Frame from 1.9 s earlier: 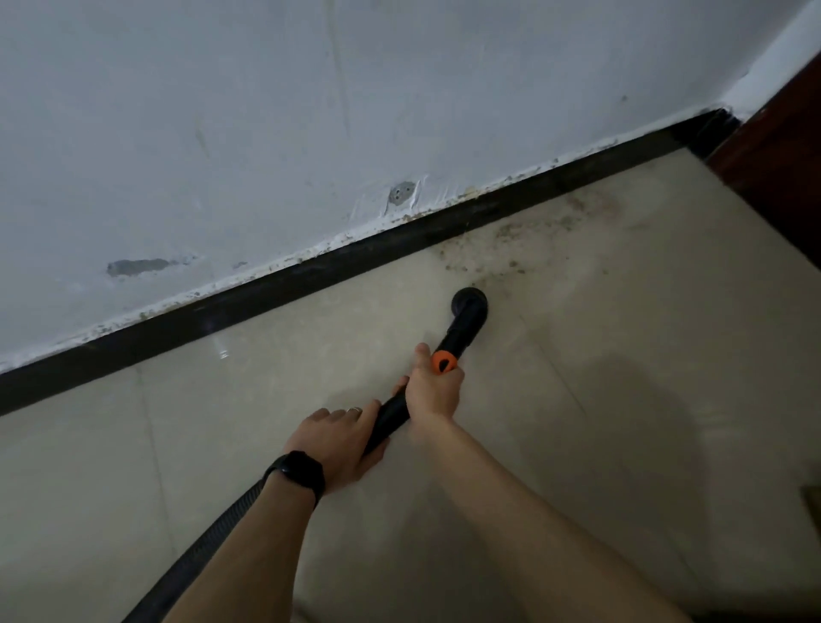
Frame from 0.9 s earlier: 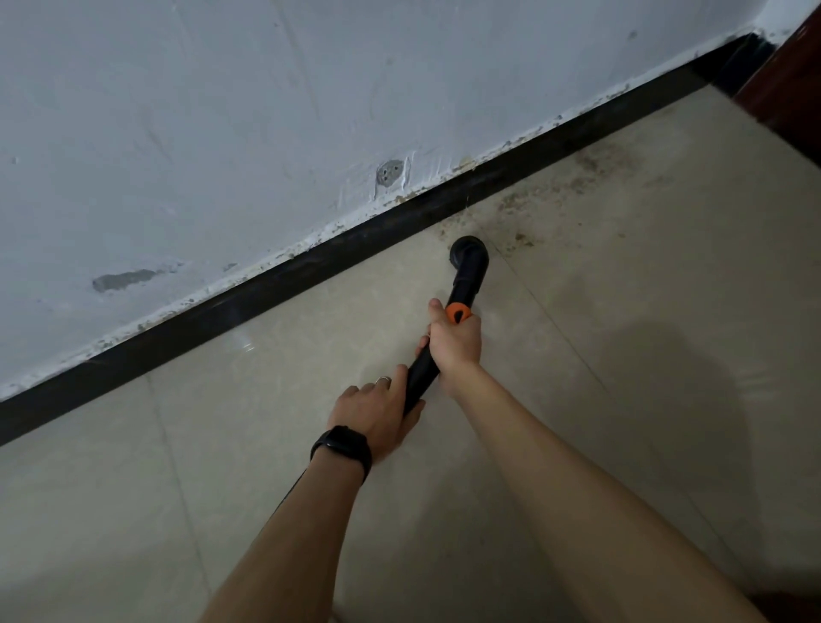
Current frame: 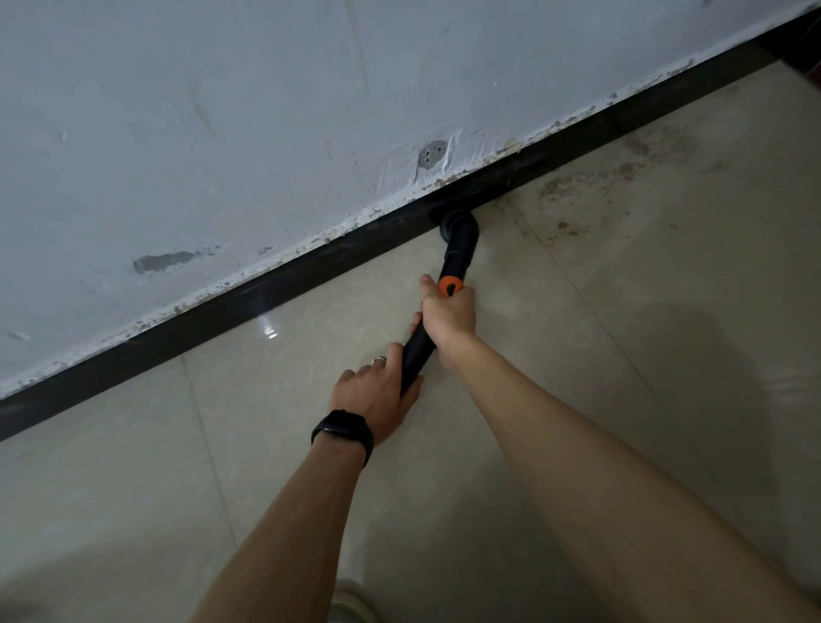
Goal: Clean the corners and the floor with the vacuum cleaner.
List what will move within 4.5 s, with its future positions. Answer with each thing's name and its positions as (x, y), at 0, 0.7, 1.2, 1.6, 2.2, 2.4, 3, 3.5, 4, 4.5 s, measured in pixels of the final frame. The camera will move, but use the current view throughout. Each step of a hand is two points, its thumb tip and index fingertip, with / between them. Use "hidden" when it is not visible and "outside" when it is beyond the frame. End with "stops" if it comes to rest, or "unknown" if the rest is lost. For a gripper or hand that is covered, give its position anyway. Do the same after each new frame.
black vacuum hose with orange collar and round brush nozzle: (450, 288) (484, 319) (566, 321) (535, 299) (510, 276) (502, 267) (432, 302) (413, 327) (572, 342) (586, 327)
left hand: (418, 372)/(399, 356) (450, 408)/(428, 386) (521, 403)/(502, 379) (503, 385)/(482, 365) (485, 360)/(462, 345) (479, 351)/(457, 334) (412, 391)/(391, 374) (400, 423)/(376, 401) (525, 432)/(505, 401) (543, 409)/(522, 385)
right hand: (423, 277)/(438, 290) (455, 305)/(472, 320) (529, 313)/(549, 326) (506, 293)/(520, 302) (480, 270)/(495, 280) (473, 261)/(488, 271) (404, 296)/(423, 305) (384, 321)/(405, 328) (540, 328)/(552, 340) (556, 312)/(567, 324)

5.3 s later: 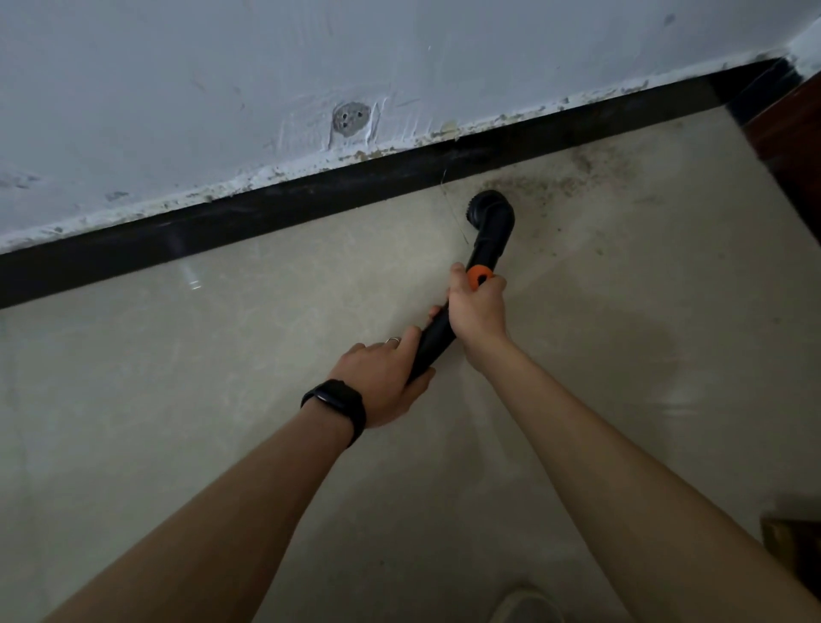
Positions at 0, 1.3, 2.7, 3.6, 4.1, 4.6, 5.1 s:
black vacuum hose with orange collar and round brush nozzle: (480, 276) (304, 308) (523, 313) (496, 243) (456, 251) (416, 278) (543, 325)
left hand: (431, 364)/(412, 346) (263, 410)/(245, 381) (449, 395)/(449, 358) (432, 337)/(428, 308) (397, 347)/(392, 317) (356, 380)/(353, 345) (442, 395)/(447, 365)
right hand: (456, 264)/(467, 277) (270, 295)/(305, 303) (506, 294)/(513, 311) (478, 231)/(487, 248) (441, 238)/(451, 255) (393, 262)/(411, 279) (517, 301)/(531, 328)

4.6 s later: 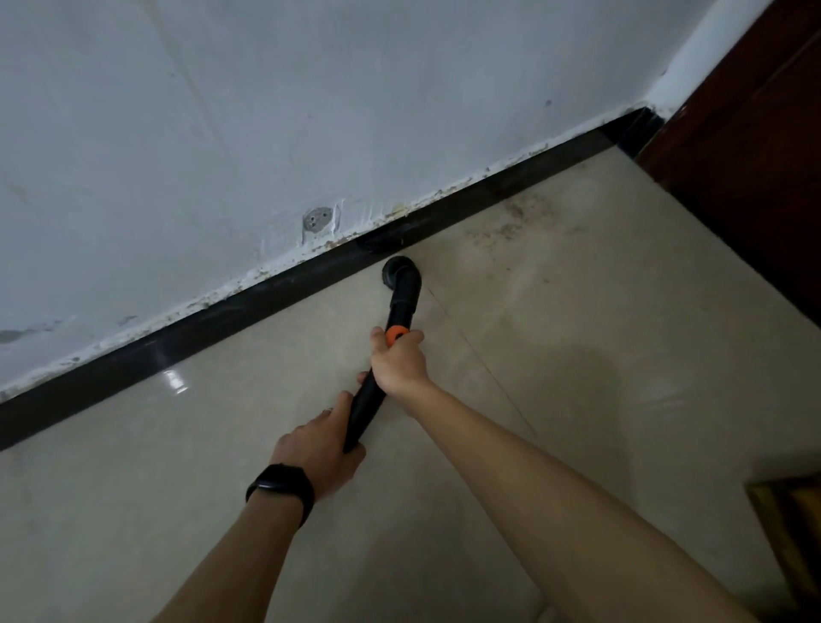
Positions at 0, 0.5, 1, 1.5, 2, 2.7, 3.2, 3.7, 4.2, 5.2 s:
black vacuum hose with orange collar and round brush nozzle: (396, 335) (512, 354) (544, 355) (557, 312) (538, 279) (452, 318) (472, 294) (442, 283) (351, 338) (505, 323)
left hand: (361, 438)/(353, 405) (439, 434)/(438, 406) (474, 431)/(475, 404) (497, 383)/(494, 352) (498, 367)/(486, 332) (390, 384)/(384, 356) (410, 358)/(392, 347) (407, 346)/(375, 356) (310, 418)/(279, 432) (449, 368)/(414, 364)
right hand: (375, 325)/(393, 336) (485, 338)/(503, 359) (526, 339)/(533, 358) (537, 300)/(547, 315) (504, 278)/(509, 303) (437, 302)/(453, 325) (454, 279)/(462, 294) (423, 274)/(436, 289) (329, 328)/(354, 343) (485, 309)/(496, 337)

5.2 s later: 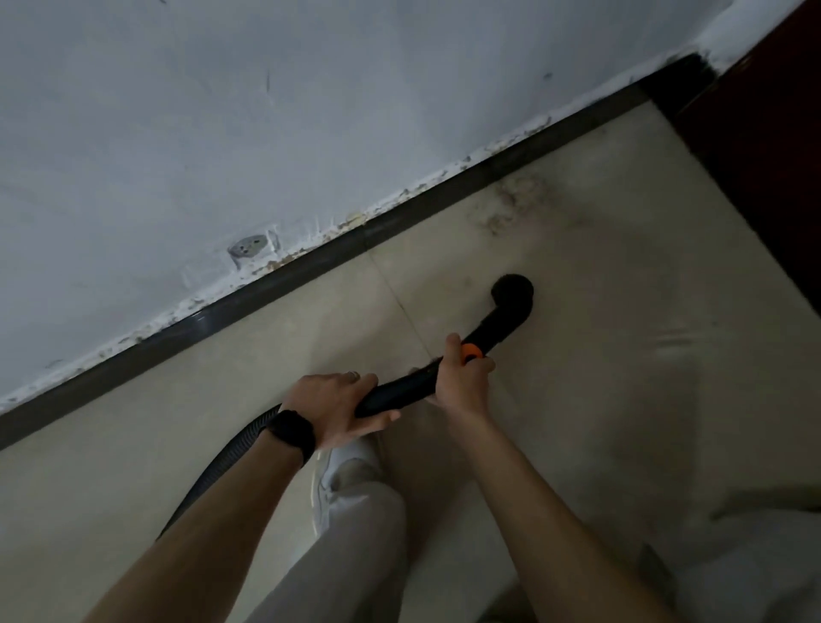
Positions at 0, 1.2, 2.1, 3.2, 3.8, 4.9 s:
black vacuum hose with orange collar and round brush nozzle: (470, 352) (454, 272) (503, 348) (506, 281) (495, 250) (587, 388)
left hand: (396, 413)/(369, 392) (406, 350)/(383, 350) (430, 397)/(403, 381) (460, 352)/(429, 352) (454, 320)/(427, 323) (508, 416)/(470, 387)
right hand: (449, 335)/(463, 357) (438, 263)/(456, 275) (493, 329)/(501, 352) (493, 270)/(509, 283) (482, 243)/(496, 256) (572, 369)/(562, 392)

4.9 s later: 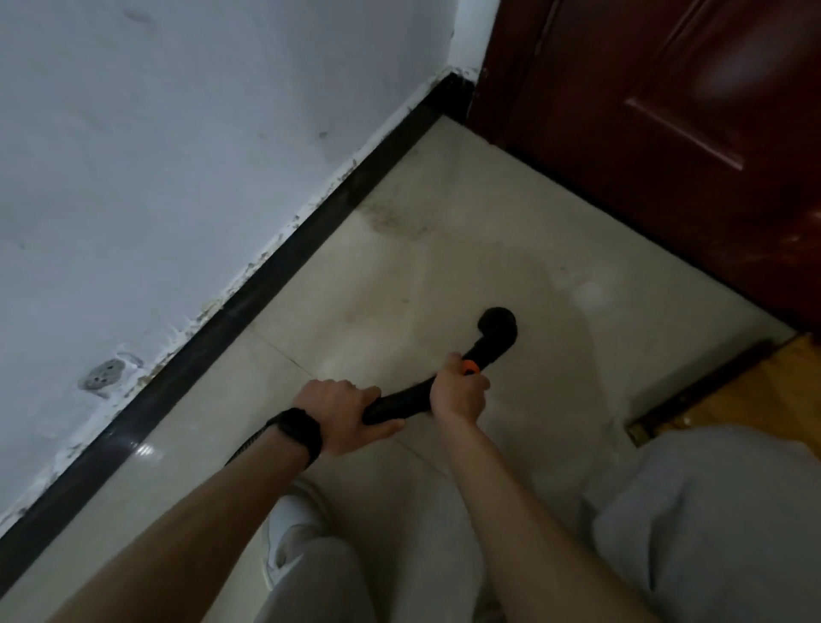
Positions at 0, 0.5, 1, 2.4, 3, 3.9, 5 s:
black vacuum hose with orange collar and round brush nozzle: (470, 367) (561, 321) (516, 291) (395, 280) (373, 255) (404, 201) (459, 197)
left hand: (404, 422)/(371, 411) (517, 375)/(476, 375) (478, 348)/(441, 357) (373, 352)/(348, 364) (353, 327)/(332, 340) (385, 262)/(362, 281) (437, 255)/(413, 274)
right hand: (455, 355)/(462, 378) (537, 311)/(536, 333) (496, 288)/(505, 302) (384, 283)/(392, 287) (361, 261)/(374, 267) (393, 204)/(408, 216) (452, 201)/(468, 209)

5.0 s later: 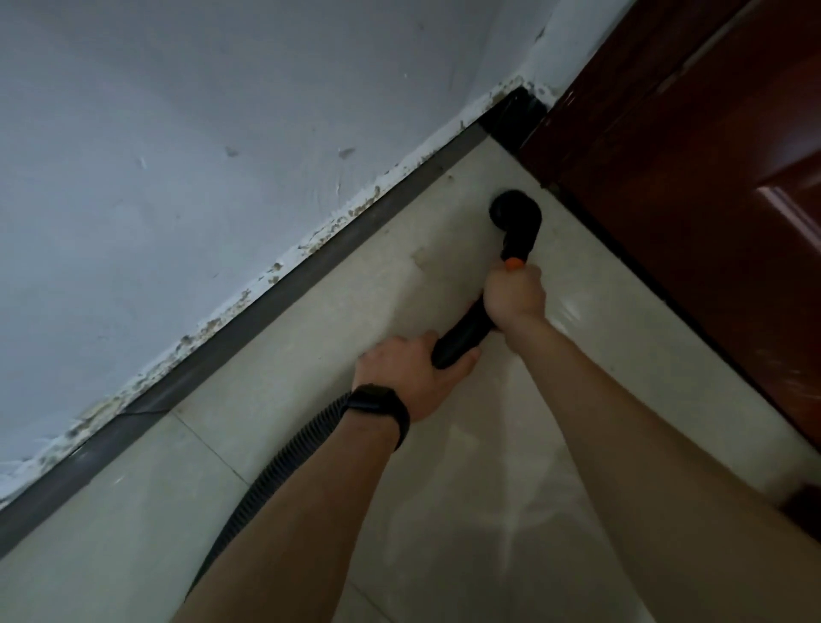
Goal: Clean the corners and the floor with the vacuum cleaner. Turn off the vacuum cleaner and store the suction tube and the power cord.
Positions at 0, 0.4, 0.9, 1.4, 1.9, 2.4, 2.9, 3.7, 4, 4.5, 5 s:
black vacuum hose with orange collar and round brush nozzle: (513, 266) (474, 370) (432, 360) (406, 316) (427, 274) (486, 208) (534, 221) (516, 413) outside hidden hidden
left hand: (480, 354)/(435, 363) (411, 468)/(360, 461) (376, 467)/(327, 454) (369, 429)/(324, 427) (390, 377)/(346, 379) (464, 294)/(423, 317) (503, 295)/(464, 329) (483, 559)/(410, 574) unknown
right hand: (498, 264)/(510, 273) (455, 356)/(462, 370) (413, 348)/(418, 357) (387, 309)/(398, 319) (407, 269)/(424, 281) (470, 203)/(483, 214) (511, 223)/(528, 226) (472, 414)/(489, 425) outside/(482, 601) unknown

